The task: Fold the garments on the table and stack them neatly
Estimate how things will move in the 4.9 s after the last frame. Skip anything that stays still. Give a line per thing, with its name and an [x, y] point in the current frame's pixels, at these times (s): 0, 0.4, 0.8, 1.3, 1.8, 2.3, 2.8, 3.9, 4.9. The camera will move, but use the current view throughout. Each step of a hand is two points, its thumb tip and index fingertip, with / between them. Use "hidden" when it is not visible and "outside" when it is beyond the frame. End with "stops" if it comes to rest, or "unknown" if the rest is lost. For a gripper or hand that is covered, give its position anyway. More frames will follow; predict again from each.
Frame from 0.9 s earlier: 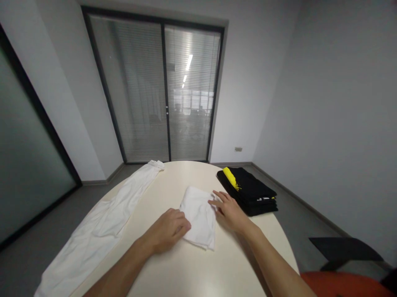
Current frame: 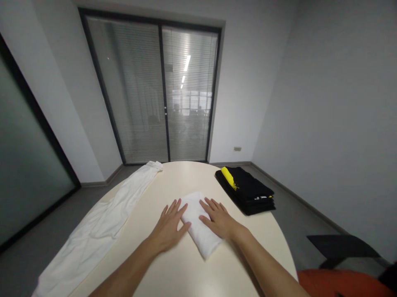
white T-shirt: [200, 224] [202, 224] [203, 224] [205, 224] [226, 187] [241, 172] [242, 176] [249, 179] [245, 179]
white T-shirt: [100, 227] [100, 227] [100, 227] [100, 227] [100, 227] [100, 227] [100, 227] [100, 227] [153, 225]
left hand: [189, 225]/[188, 206] [192, 226]/[184, 204] [192, 227]/[183, 203] [192, 225]/[184, 203] [190, 223]/[183, 204] [190, 222]/[183, 205] [190, 222]/[183, 204] [184, 215]/[180, 202] [187, 222]/[192, 222]
right hand: [200, 218]/[200, 202] [209, 204]/[214, 208] [207, 201]/[212, 204] [208, 200]/[211, 199] [222, 169]/[223, 167] [242, 155]/[245, 155] [235, 178]/[241, 173] [221, 176]/[225, 168] [192, 206]/[191, 200]

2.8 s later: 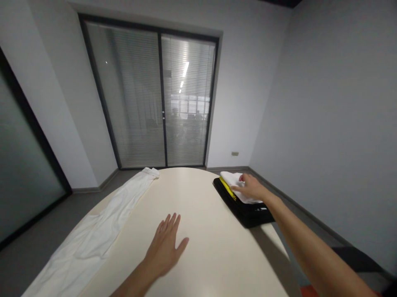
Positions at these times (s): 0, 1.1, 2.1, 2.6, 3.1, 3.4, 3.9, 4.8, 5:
white T-shirt: [241, 186] [249, 188] [244, 189] stops
white T-shirt: [95, 232] [95, 232] [145, 245] [145, 246] [145, 267] [159, 282] [161, 280] [167, 270] [164, 267]
left hand: [187, 238]/[180, 216] [180, 230]/[176, 214] [184, 238]/[189, 237] [180, 238]/[181, 215] [176, 249]/[184, 239] [183, 245]/[185, 241] [167, 221]/[169, 209] [176, 236]/[164, 208] [188, 280]/[191, 241]
right hand: [234, 187]/[240, 182] [220, 185]/[223, 176] [189, 219]/[188, 211] [190, 219]/[187, 211] [197, 211]/[205, 200] [208, 204]/[210, 199] [182, 235]/[175, 226] [207, 209]/[203, 198] [209, 240]/[203, 203]

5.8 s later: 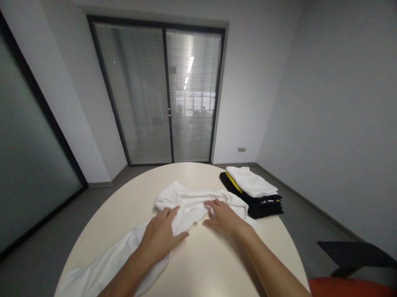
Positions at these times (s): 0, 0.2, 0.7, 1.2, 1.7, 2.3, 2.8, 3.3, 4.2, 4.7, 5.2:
white T-shirt: [174, 219] [173, 216] [166, 216] [170, 215] [176, 215] [174, 210] [179, 209] [183, 205] [187, 222] [190, 233] [187, 239]
left hand: [181, 227]/[179, 209] [176, 220]/[180, 218] [140, 193]/[137, 189] [156, 206]/[157, 194] [145, 199]/[143, 195] [161, 224]/[163, 210] [164, 213]/[165, 209] [157, 203]/[158, 201] [153, 214]/[156, 203] [176, 230]/[177, 228] [173, 219]/[175, 202]
right hand: [206, 219]/[205, 206] [205, 217]/[203, 206] [222, 201]/[216, 199] [189, 228]/[189, 229] [226, 194]/[221, 193] [222, 190]/[217, 189] [230, 197]/[222, 192] [215, 198]/[211, 199] [215, 234]/[213, 236] [208, 240]/[202, 201] [222, 270]/[207, 238]

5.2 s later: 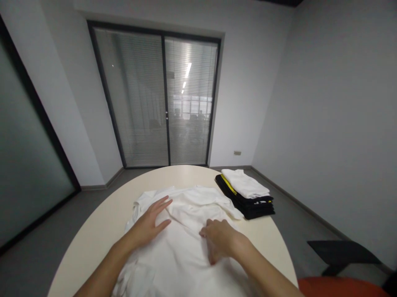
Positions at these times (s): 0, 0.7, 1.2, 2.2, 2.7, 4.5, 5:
white T-shirt: [183, 239] [183, 238] [179, 229] [174, 215] [174, 227] [180, 224] [178, 225]
left hand: [169, 219]/[172, 203] [165, 232]/[163, 206] [167, 205]/[158, 193] [162, 189]/[159, 183] [159, 211]/[150, 201] unknown
right hand: [216, 268]/[202, 238] [197, 232]/[202, 214] [184, 208]/[192, 193] [186, 192]/[188, 183] [190, 208]/[191, 195] outside/[122, 272] outside/[127, 274]

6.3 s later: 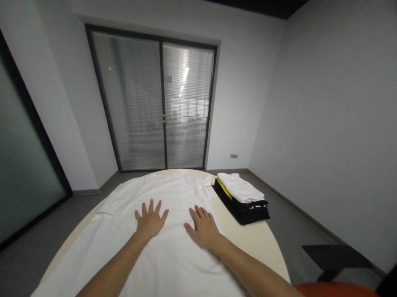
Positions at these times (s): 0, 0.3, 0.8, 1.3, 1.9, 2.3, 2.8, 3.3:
white T-shirt: [158, 233] [157, 228] [156, 226] stops
right hand: [186, 225]/[190, 209] [195, 201]/[197, 200] [204, 189]/[207, 181] [206, 179]/[207, 176] [197, 187]/[195, 179] [185, 189]/[187, 191] [181, 195]/[188, 188] [191, 180]/[193, 179]

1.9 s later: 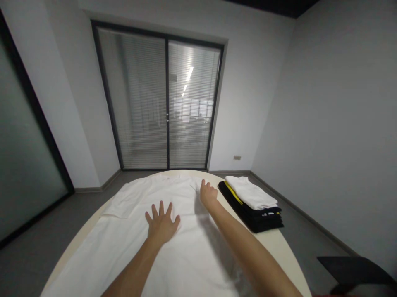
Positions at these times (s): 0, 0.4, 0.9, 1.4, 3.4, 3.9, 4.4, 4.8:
right hand: [205, 191]/[203, 182] [193, 192]/[195, 195] [189, 199]/[195, 191] [199, 183]/[200, 182] unknown

